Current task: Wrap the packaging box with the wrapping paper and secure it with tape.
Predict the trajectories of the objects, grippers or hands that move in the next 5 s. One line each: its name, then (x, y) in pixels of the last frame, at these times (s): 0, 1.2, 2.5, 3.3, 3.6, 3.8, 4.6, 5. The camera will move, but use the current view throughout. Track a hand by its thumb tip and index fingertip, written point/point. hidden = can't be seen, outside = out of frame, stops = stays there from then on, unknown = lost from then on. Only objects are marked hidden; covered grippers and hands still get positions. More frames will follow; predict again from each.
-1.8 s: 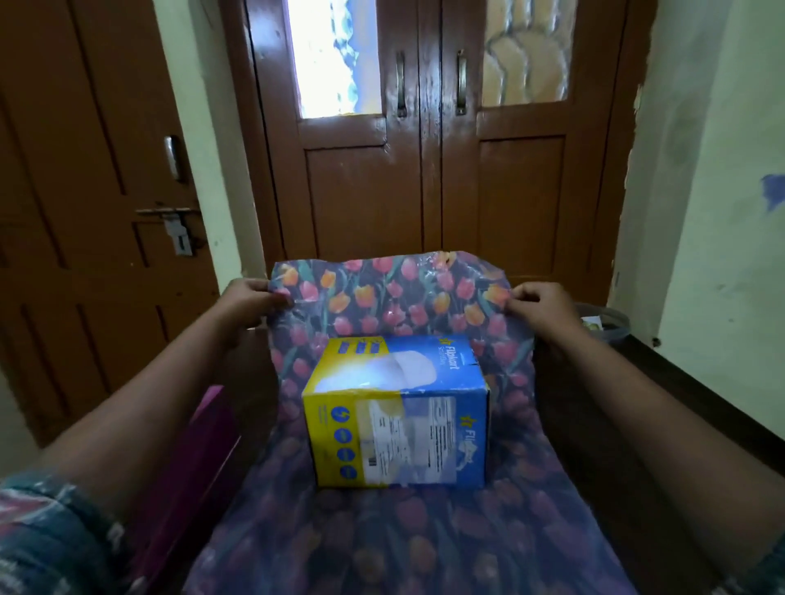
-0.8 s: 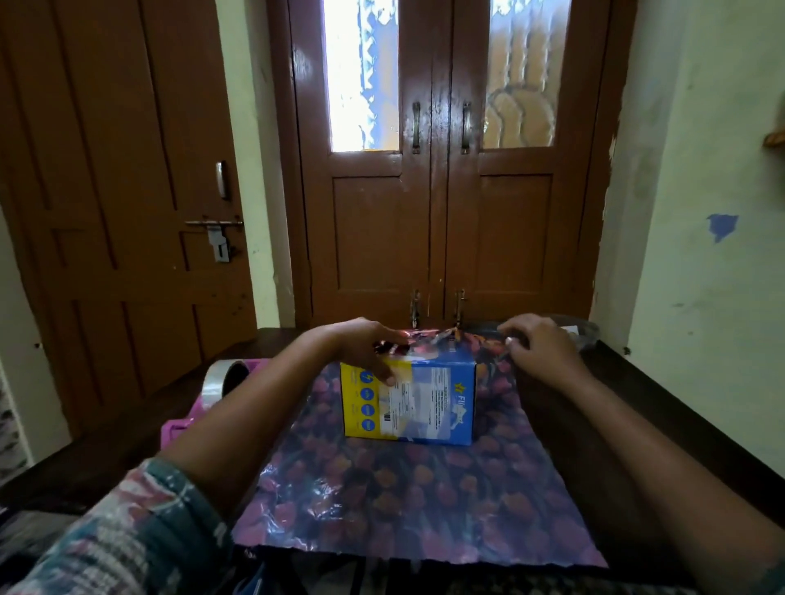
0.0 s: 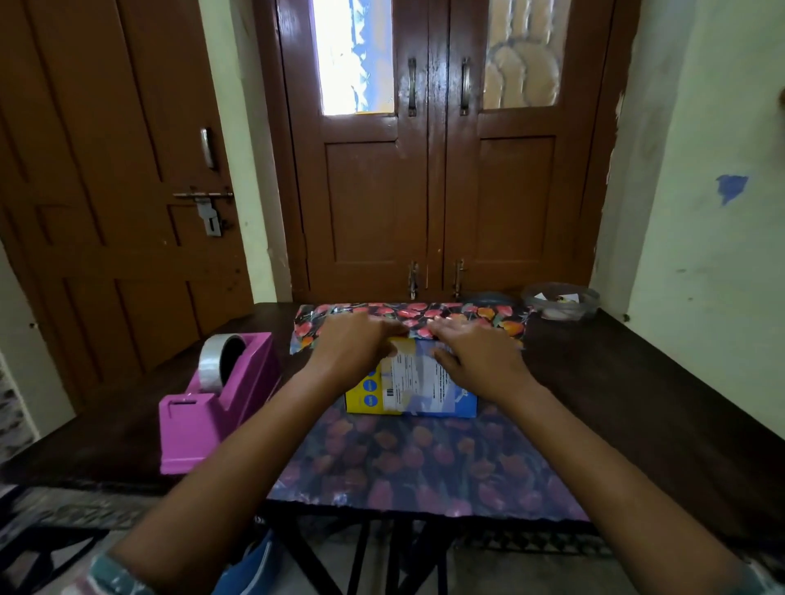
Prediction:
yellow and blue cardboard box: (411, 378) (396, 365) (394, 365) (401, 360) stops
tulip-print wrapping paper: (415, 436) (404, 423) (408, 424) (411, 412) stops
left hand: (400, 334)/(414, 310) (392, 415)/(390, 408) (368, 352)/(370, 314) (202, 365)/(194, 391) (198, 363)/(200, 392) (194, 345)/(204, 368) (195, 415)/(197, 434) (194, 412)/(192, 435)
right hand: (429, 342)/(426, 318) (413, 375)/(421, 318) (415, 383)/(419, 323) (421, 383)/(423, 325) stops

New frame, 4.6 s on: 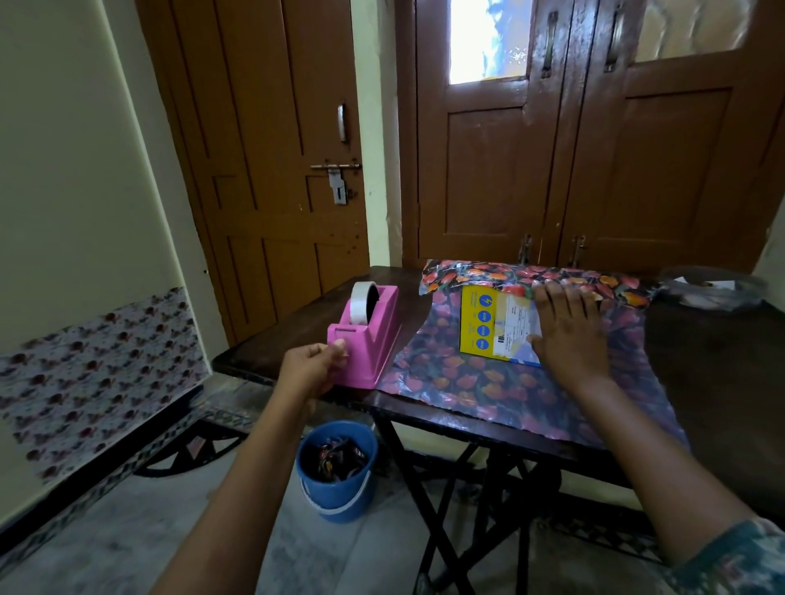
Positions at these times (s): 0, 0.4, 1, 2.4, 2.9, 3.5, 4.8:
strip of clear tape: (343, 340) (341, 341) (366, 335) (512, 299) (517, 282) hidden hidden
left hand: (346, 341)/(348, 355) (345, 338)/(343, 355) (372, 330)/(375, 343) (517, 299)/(493, 331) (527, 296)/(522, 284) (476, 268)/(473, 264) (362, 279)/(361, 287)
right hand: (534, 344)/(544, 287) (535, 344)/(543, 287) (538, 349)/(547, 290) (542, 339)/(547, 284) (537, 335)/(546, 284) (539, 345)/(542, 290) (484, 328)/(490, 286)

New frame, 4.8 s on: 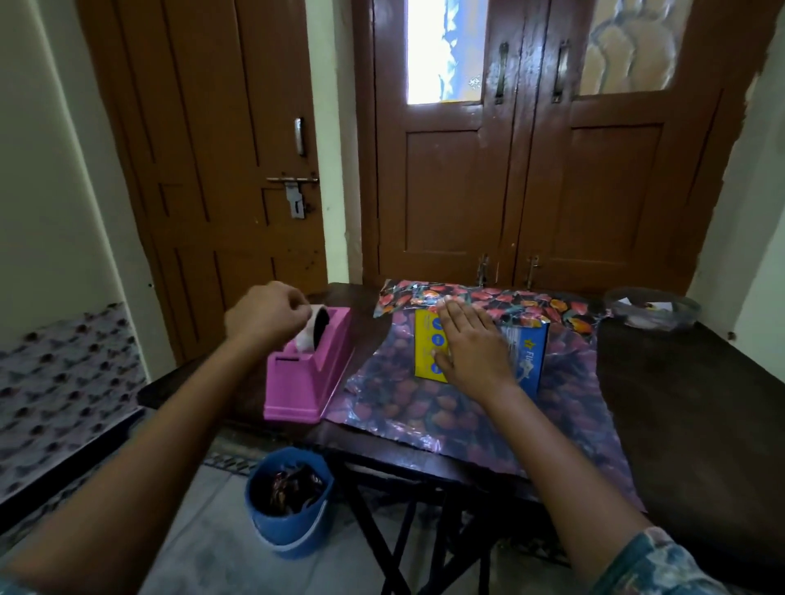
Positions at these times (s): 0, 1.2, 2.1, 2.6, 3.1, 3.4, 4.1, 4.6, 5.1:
strip of clear tape: hidden (282, 361) (269, 381) (393, 312) (431, 301) (431, 305) (436, 302) hidden hidden
left hand: (309, 303)/(309, 311) (284, 363)/(282, 374) (271, 378)/(266, 385) (388, 318)/(388, 329) (429, 300)/(430, 314) (425, 304)/(421, 332) (431, 320)/(433, 301) (412, 322)/(411, 300) (429, 311)/(429, 317)
right hand: (438, 353)/(445, 309) (440, 348)/(442, 303) (444, 350)/(444, 305) (449, 371)/(451, 318) (443, 360)/(445, 311) (446, 358)/(448, 310) (436, 347)/(448, 298) (437, 345)/(444, 286) (521, 355)/(529, 301)

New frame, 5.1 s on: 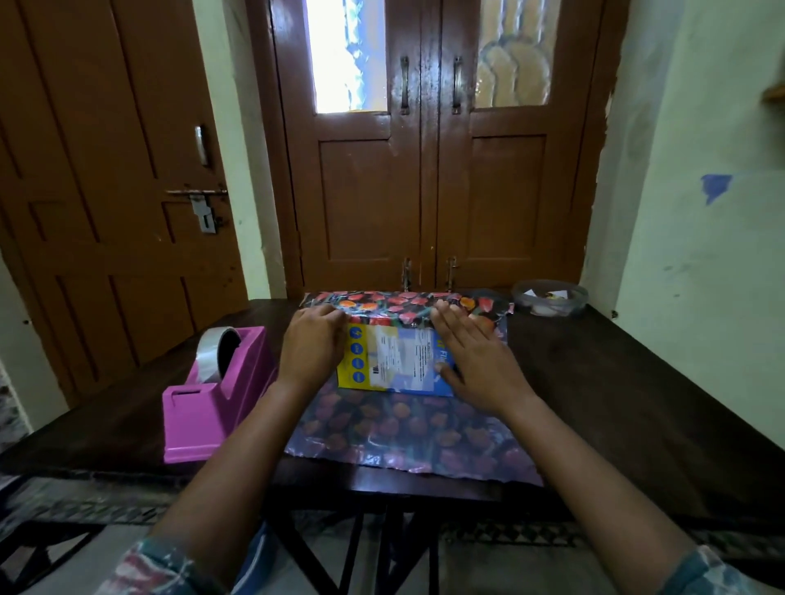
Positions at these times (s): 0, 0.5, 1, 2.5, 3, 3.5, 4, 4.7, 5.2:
strip of clear tape: hidden hidden hidden (181, 390) (185, 404) (173, 420) (398, 313) (426, 319) (410, 333)
left hand: (342, 321)/(343, 327) (313, 325)/(324, 314) (188, 364)/(182, 379) (180, 397)/(186, 401) (188, 402)/(188, 419) (185, 416)/(175, 426) (398, 309)/(397, 307) (426, 314)/(394, 299) (409, 330)/(365, 293)

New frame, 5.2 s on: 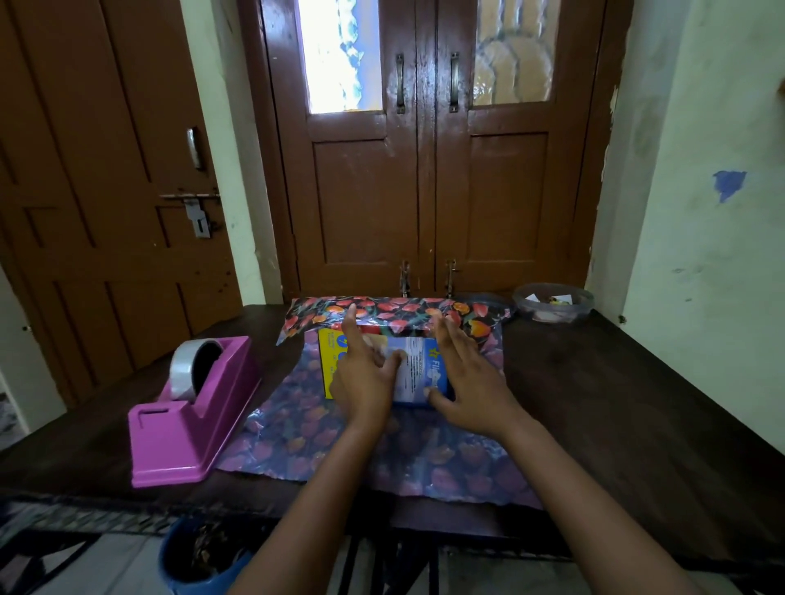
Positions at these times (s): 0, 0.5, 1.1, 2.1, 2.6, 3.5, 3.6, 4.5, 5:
yellow and blue cardboard box: (392, 368) (390, 367) (393, 368) (384, 374) (387, 394) (405, 384) (404, 383) hidden hidden
tulip-print wrapping paper: (395, 423) (393, 422) (394, 422) (402, 421) (399, 401) (414, 395) (420, 397) (413, 382) (403, 380)
strip of clear tape: (400, 345) (416, 326) hidden hidden hidden hidden hidden hidden hidden
left hand: (399, 341)/(351, 302) (415, 355)/(421, 322) (382, 332)/(380, 303) (395, 313)/(390, 312) (394, 320)/(389, 306) (402, 320)/(389, 326) (400, 321)/(386, 327) (391, 317)/(416, 310) (359, 305)/(366, 307)
right hand: (420, 380)/(440, 312) (415, 380)/(440, 311) (411, 373)/(433, 311) (426, 433)/(437, 398) (454, 380)/(465, 361) unknown

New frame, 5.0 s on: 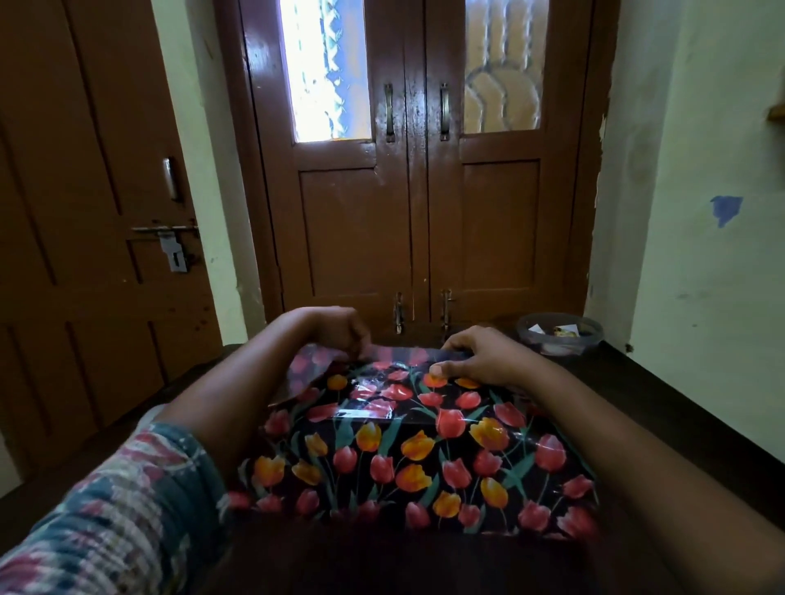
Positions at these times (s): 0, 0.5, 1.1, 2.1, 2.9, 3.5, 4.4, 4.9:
tulip-print wrapping paper: (415, 439) (403, 448) (401, 452) (403, 444) (412, 440) (414, 438) (409, 440) (417, 435)
left hand: (359, 350)/(366, 351) (353, 374)/(365, 364) (340, 373)/(355, 355) (372, 411)/(371, 403) (362, 408)/(370, 398) (361, 407)/(369, 397) (365, 409)/(372, 388) (107, 448)/(84, 477)
right hand: (428, 364)/(432, 355) (423, 365)/(433, 360) (443, 464)/(427, 348) (437, 386)/(435, 351) (518, 372)/(532, 358) (544, 376)/(567, 354) (420, 414)/(408, 387) (416, 413)/(406, 385)

